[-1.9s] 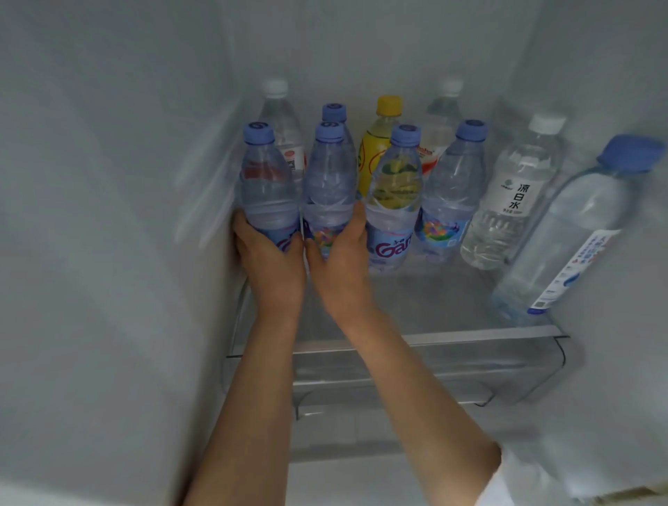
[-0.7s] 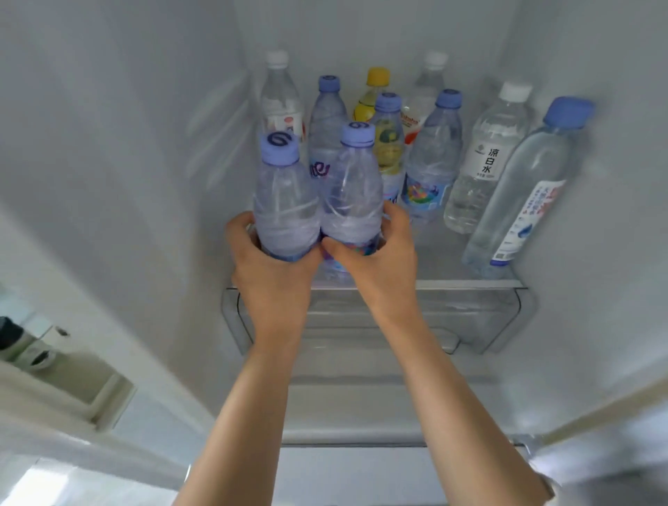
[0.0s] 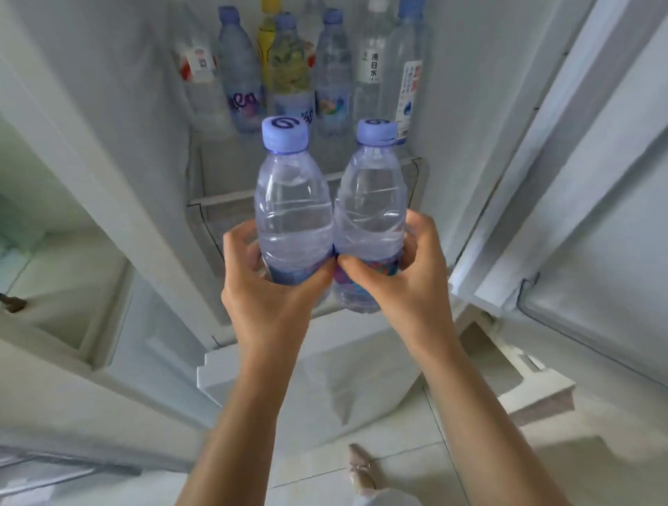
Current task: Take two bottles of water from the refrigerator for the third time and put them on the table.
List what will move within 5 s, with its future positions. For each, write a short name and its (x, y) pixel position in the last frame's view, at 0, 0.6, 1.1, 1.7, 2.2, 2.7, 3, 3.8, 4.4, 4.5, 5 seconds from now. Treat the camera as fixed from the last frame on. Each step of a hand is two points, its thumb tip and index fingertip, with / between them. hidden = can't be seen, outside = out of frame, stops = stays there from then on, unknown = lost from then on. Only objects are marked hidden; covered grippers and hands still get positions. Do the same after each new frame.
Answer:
blue-capped Ganten water bottle: (295, 221) (439, 488) outside outside outside outside outside outside outside outside outside
blue-capped Ganten water bottle: (371, 219) outside hidden hidden hidden outside outside outside outside outside outside
left hand: (338, 262)/(274, 227) outside unknown
right hand: (340, 260)/(385, 218) outside unknown

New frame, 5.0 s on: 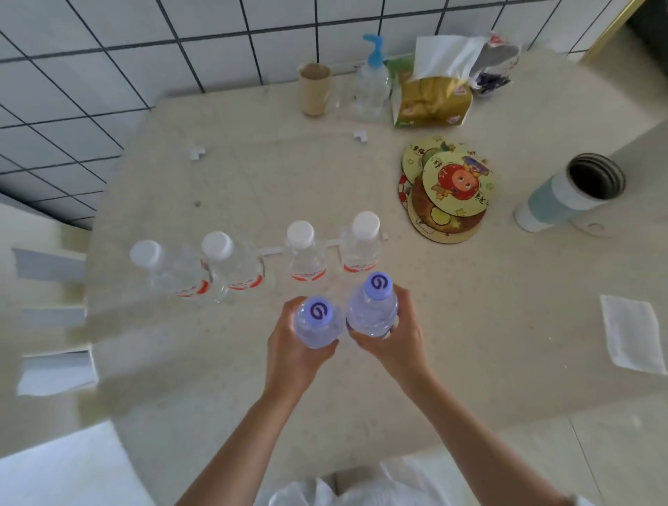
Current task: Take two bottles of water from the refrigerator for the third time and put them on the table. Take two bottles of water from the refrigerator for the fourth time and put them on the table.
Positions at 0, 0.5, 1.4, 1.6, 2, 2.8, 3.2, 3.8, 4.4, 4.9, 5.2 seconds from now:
blue-capped Ganten water bottle: (318, 323) (313, 323) (317, 312) (319, 304) (319, 304) (319, 304) hidden hidden hidden hidden hidden
left hand: (340, 340)/(316, 309) (334, 337)/(308, 307) (319, 346)/(291, 311) (301, 361)/(289, 341) outside outside outside outside outside outside outside
right hand: (351, 333)/(377, 296) (349, 334)/(374, 294) (359, 345)/(384, 321) (366, 368)/(384, 347) (374, 476)/(373, 450) outside outside outside outside outside outside

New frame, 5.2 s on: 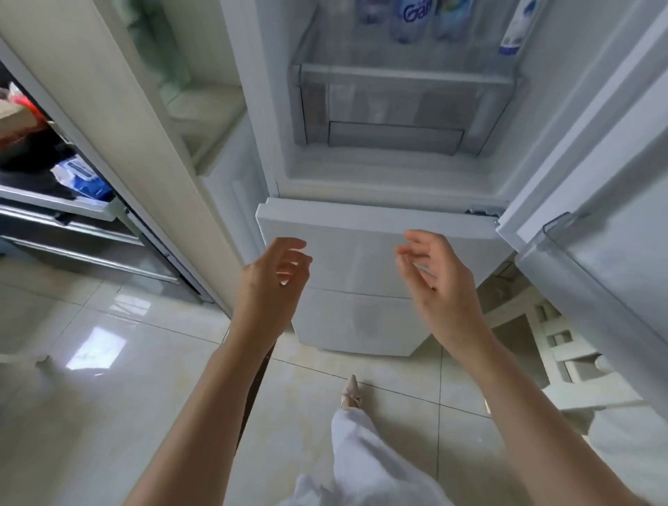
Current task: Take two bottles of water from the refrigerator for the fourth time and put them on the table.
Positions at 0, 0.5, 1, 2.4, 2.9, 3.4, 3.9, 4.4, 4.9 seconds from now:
blue-capped Ganten water bottle: (413, 12) (413, 12) (413, 12) (415, 4) (399, 10) outside (380, 87) (387, 270) outside
blue-capped Ganten water bottle: (454, 15) (454, 15) (454, 15) outside (456, 2) outside (481, 97) (465, 335) outside
left hand: (302, 262)/(308, 247) (359, 99)/(362, 86) (399, 15)/outside (428, 8)/outside (420, 6)/outside outside (399, 102)/(365, 62) (375, 324)/(367, 257) outside
right hand: (399, 258)/(403, 235) (435, 80)/(448, 65) outside outside outside outside (435, 81)/(497, 55) (405, 329)/(476, 333) outside

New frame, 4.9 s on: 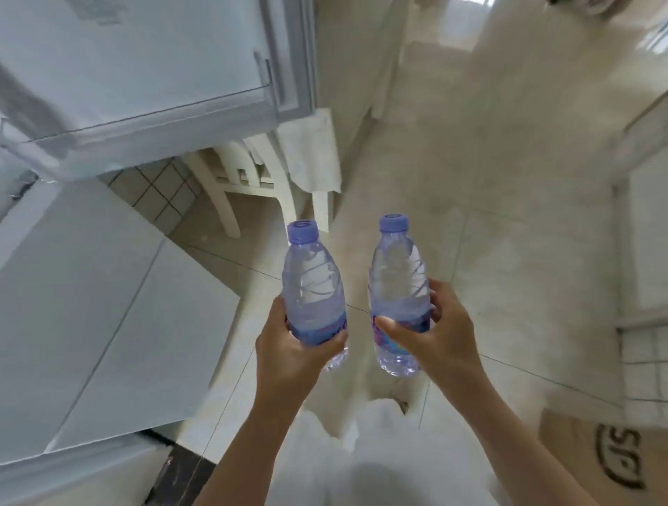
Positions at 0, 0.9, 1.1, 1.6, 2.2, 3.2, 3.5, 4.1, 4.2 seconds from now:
blue-capped Ganten water bottle: (314, 297) (506, 163) (504, 122) (513, 54) (476, 19) (317, 2) (296, 8) (273, 29) (272, 30)
blue-capped Ganten water bottle: (399, 297) (582, 181) (579, 130) (566, 56) outside outside outside (284, 10) (284, 10)
left hand: (350, 330)/(313, 298) (524, 194)/(487, 173) (520, 152)/(485, 133) (534, 73)/(496, 72) (499, 28)/(460, 37) (340, 13)/(314, 13) (316, 18)/(296, 19) (287, 37)/(266, 33) (286, 36)/(265, 33)
right hand: (376, 324)/(408, 280) (565, 195)/(576, 186) (562, 143)/(577, 136) (552, 76)/(566, 59) (516, 6)/outside outside outside (288, 26)/(283, 8) (288, 28)/(283, 3)

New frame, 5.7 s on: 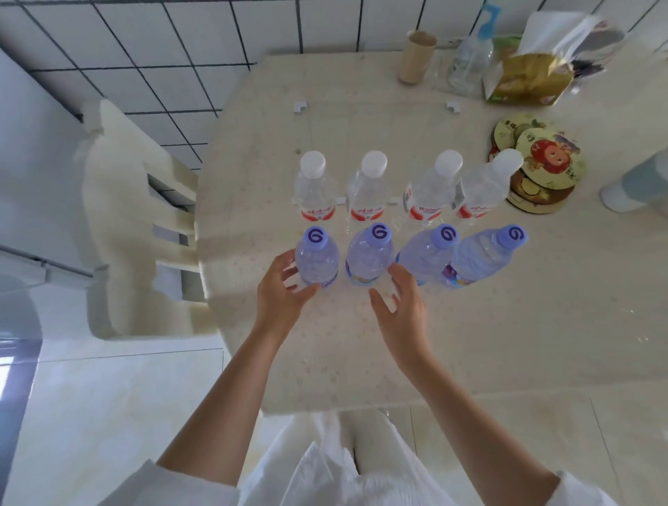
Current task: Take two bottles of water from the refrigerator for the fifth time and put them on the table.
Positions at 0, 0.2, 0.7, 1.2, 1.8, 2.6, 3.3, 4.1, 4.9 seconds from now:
left hand: (319, 285)/(299, 254) (308, 303)/(296, 281) outside outside outside outside outside outside outside
right hand: (372, 293)/(391, 267) (374, 312)/(389, 286) (406, 470)/(406, 432) outside outside outside outside outside outside

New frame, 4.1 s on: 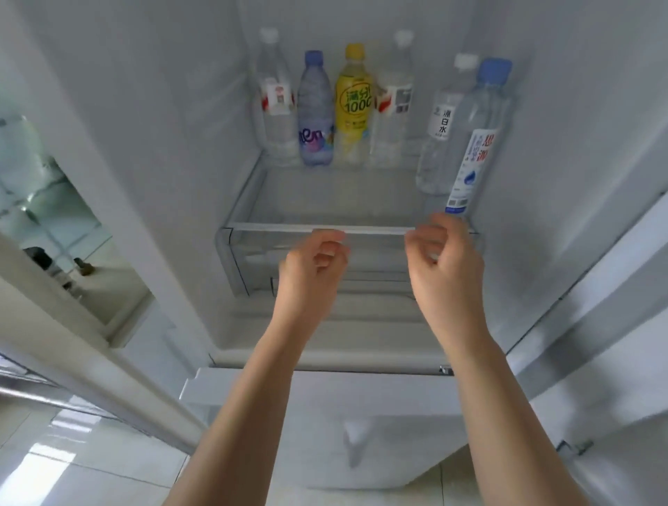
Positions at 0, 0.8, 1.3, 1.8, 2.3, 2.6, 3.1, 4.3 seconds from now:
white-capped bottle with white label: (443, 125) (443, 125) (449, 123) (431, 133) (394, 139) (345, 189) (297, 367) hidden
tall clear bottle with wide blue cap: (472, 144) (479, 166) (486, 166) (486, 168) (492, 195) (495, 241) (478, 445) hidden
left hand: (341, 253)/(348, 241) (435, 142)/(422, 117) (459, 149)/(441, 123) (445, 156)/(418, 128) (418, 172)/(379, 144) (371, 232)/(340, 198) (312, 429)/(296, 356) unknown
right hand: (410, 234)/(427, 218) (437, 170)/(478, 159) (435, 166)/(481, 152) (438, 164)/(487, 150) (434, 205)/(491, 186) (395, 253)/(469, 233) (327, 476)/(442, 488) unknown

